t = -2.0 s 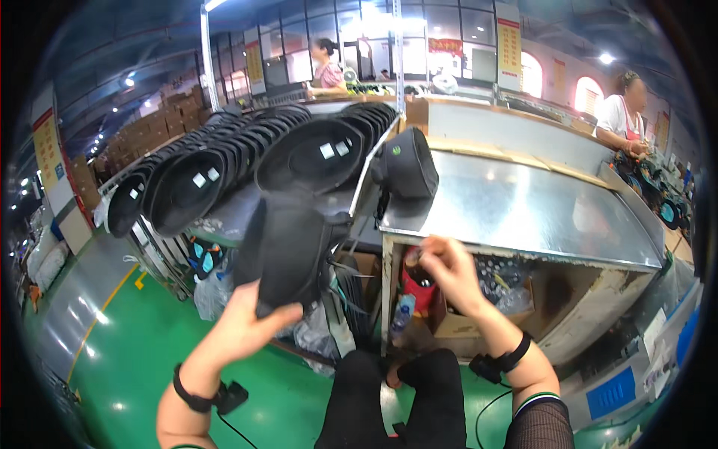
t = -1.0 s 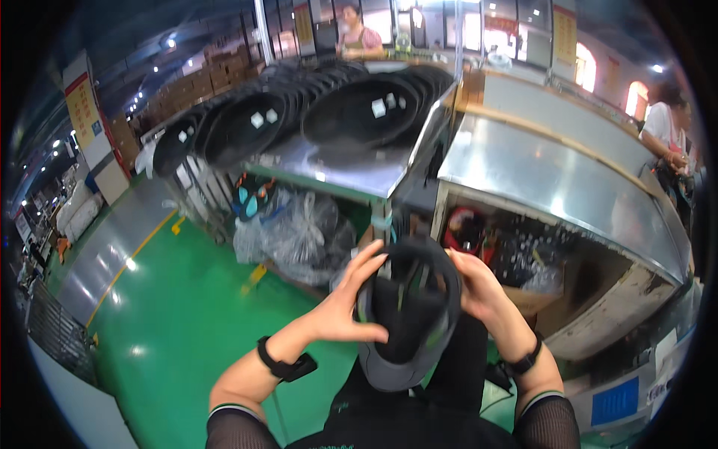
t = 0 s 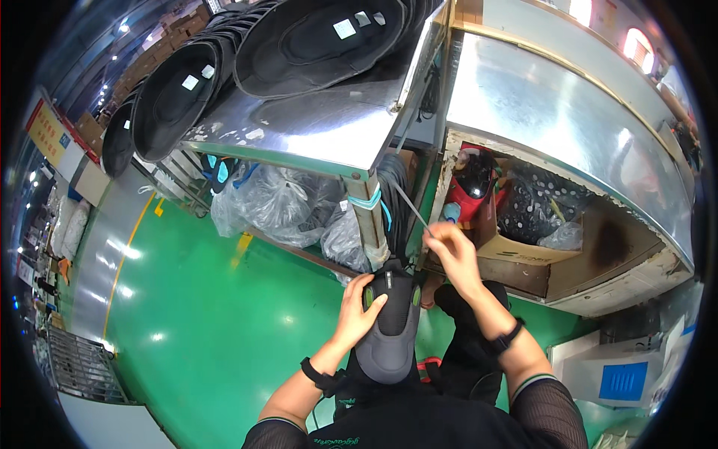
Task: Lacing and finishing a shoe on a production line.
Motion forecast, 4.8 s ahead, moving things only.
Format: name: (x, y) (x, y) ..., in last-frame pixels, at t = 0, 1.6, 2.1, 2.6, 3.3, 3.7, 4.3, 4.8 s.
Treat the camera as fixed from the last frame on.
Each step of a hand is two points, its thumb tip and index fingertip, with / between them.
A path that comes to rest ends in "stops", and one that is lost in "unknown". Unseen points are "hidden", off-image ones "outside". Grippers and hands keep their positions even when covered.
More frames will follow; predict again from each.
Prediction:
gray shoe upper with green accents: (389, 323) (408, 308) (396, 320) (390, 325) (384, 325) (389, 327) (391, 324) (379, 318)
gray shoelace: (413, 210) hidden (427, 344) (415, 331) (402, 327) (399, 323) (424, 323) hidden
left hand: (385, 299)/(366, 274) (203, 407)/(206, 408) (368, 335)/(367, 332) (377, 335)/(372, 337) (376, 337)/(368, 333) (373, 339)/(380, 327) (378, 318)/(375, 317) (375, 312)/(373, 312)
right hand: (426, 244)/(429, 243) (585, 257)/(581, 251) (430, 345)/(429, 341) (424, 335)/(419, 330) (416, 335)/(415, 331) (418, 335)/(414, 322) (411, 319)/(410, 320) (403, 303)/(401, 303)

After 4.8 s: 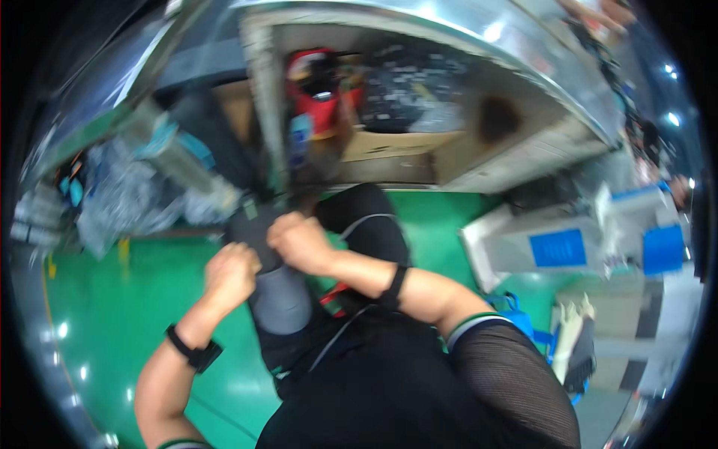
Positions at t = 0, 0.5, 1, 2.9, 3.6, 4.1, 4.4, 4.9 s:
gray shoelace: hidden hidden hidden (256, 290) (268, 287) (271, 284) (277, 282) (270, 288)
left hand: (254, 268)/(252, 268) (264, 259)/(262, 260) (268, 257)/(267, 257) (118, 305)/(116, 291) (110, 295)/(112, 288) (163, 290)/(167, 286) (148, 314)/(149, 307) (69, 389)/(70, 383)
right hand: (280, 244)/(278, 245) (297, 262)/(290, 247) (284, 239)/(283, 243) (511, 105)/(493, 111) (309, 290)/(312, 285) (316, 280)/(320, 287) (305, 277)/(315, 275) (305, 274)/(308, 264)

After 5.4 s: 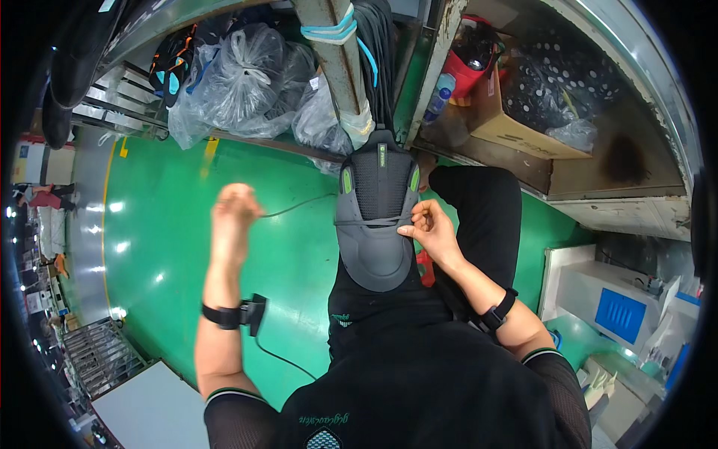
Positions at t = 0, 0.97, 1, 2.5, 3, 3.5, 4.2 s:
gray shoelace: (372, 222) (375, 221) (374, 222) (383, 224) (431, 206) (386, 212) (383, 217)
left hand: (238, 191)/(243, 189) (308, 210)/(311, 205) (325, 212)/(328, 207) (364, 216)/(358, 211) (379, 190)/(381, 187) (182, 206)/(188, 204) (351, 203)/(348, 206)
right hand: (398, 229)/(412, 213) (427, 198)/(421, 193) (424, 203)/(419, 200) (406, 209)/(416, 208) (377, 224)/(377, 228) (595, 205)/(589, 198) (420, 206)/(420, 205)

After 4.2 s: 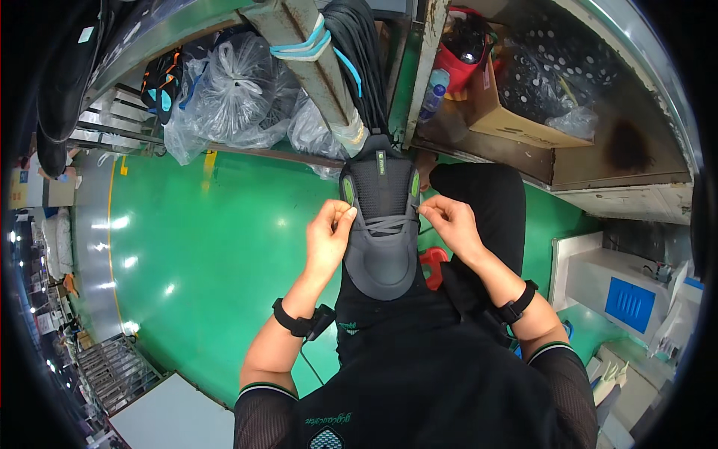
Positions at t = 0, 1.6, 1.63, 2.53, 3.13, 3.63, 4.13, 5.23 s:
gray shoelace: (384, 224) (383, 224) (383, 225) (402, 222) (399, 225) (384, 220) (379, 221) (385, 218)
left hand: (351, 212)/(348, 215) (371, 190)/(369, 185) (367, 192)/(366, 187) (378, 197)/(379, 195) (390, 203)/(387, 191) (383, 177)/(375, 176) (369, 209)/(361, 203) (369, 234)/(371, 222)
right hand: (421, 211)/(421, 209) (391, 282)/(397, 280) (381, 324)/(390, 319) (418, 213)/(418, 216) (413, 204)/(415, 205) (399, 200)/(399, 200) (386, 195)/(388, 183) (445, 202)/(439, 193)

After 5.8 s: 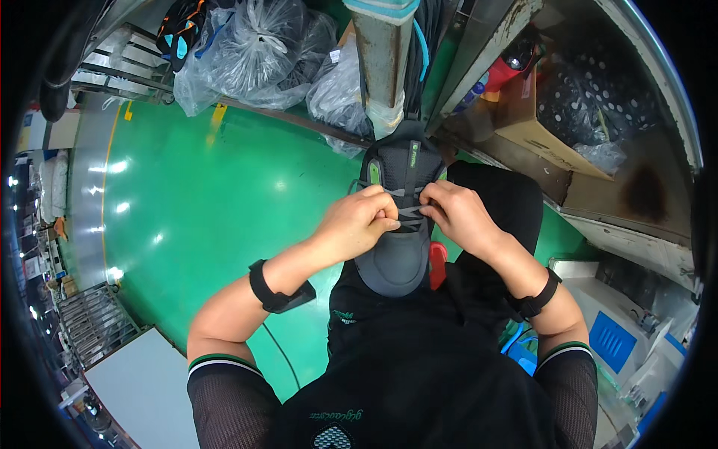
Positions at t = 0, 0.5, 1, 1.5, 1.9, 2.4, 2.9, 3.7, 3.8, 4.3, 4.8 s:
left hand: (394, 228)/(388, 224) (384, 218)/(380, 221) (363, 239)/(383, 220) (384, 226)/(395, 205) (367, 209)/(378, 194) (235, 167)/(230, 154) (381, 226)/(379, 218) (376, 202)/(361, 201) (377, 198)/(360, 183) (370, 178)/(369, 179) (365, 188)/(364, 188)
right hand: (428, 208)/(429, 201) (428, 212)/(431, 207) (449, 218)/(462, 221) (441, 239)/(453, 247) (444, 202)/(457, 212) (452, 203)/(455, 195) (443, 219)/(432, 211) (587, 214)/(581, 209) (600, 241)/(596, 240) (444, 196)/(443, 199) (444, 196)/(449, 198)

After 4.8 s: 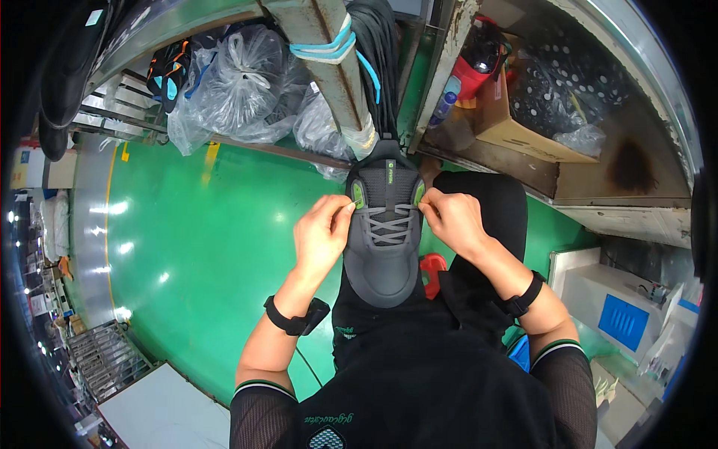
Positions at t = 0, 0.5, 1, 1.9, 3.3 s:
left hand: (350, 207)/(349, 207) (352, 208)/(346, 208) (349, 203)/(356, 193) (372, 164)/(380, 161) (344, 193)/(339, 190)
right hand: (426, 206)/(431, 207) (429, 200)/(421, 184) (429, 206)/(422, 195) (378, 206)/(375, 214) (427, 193)/(428, 189)

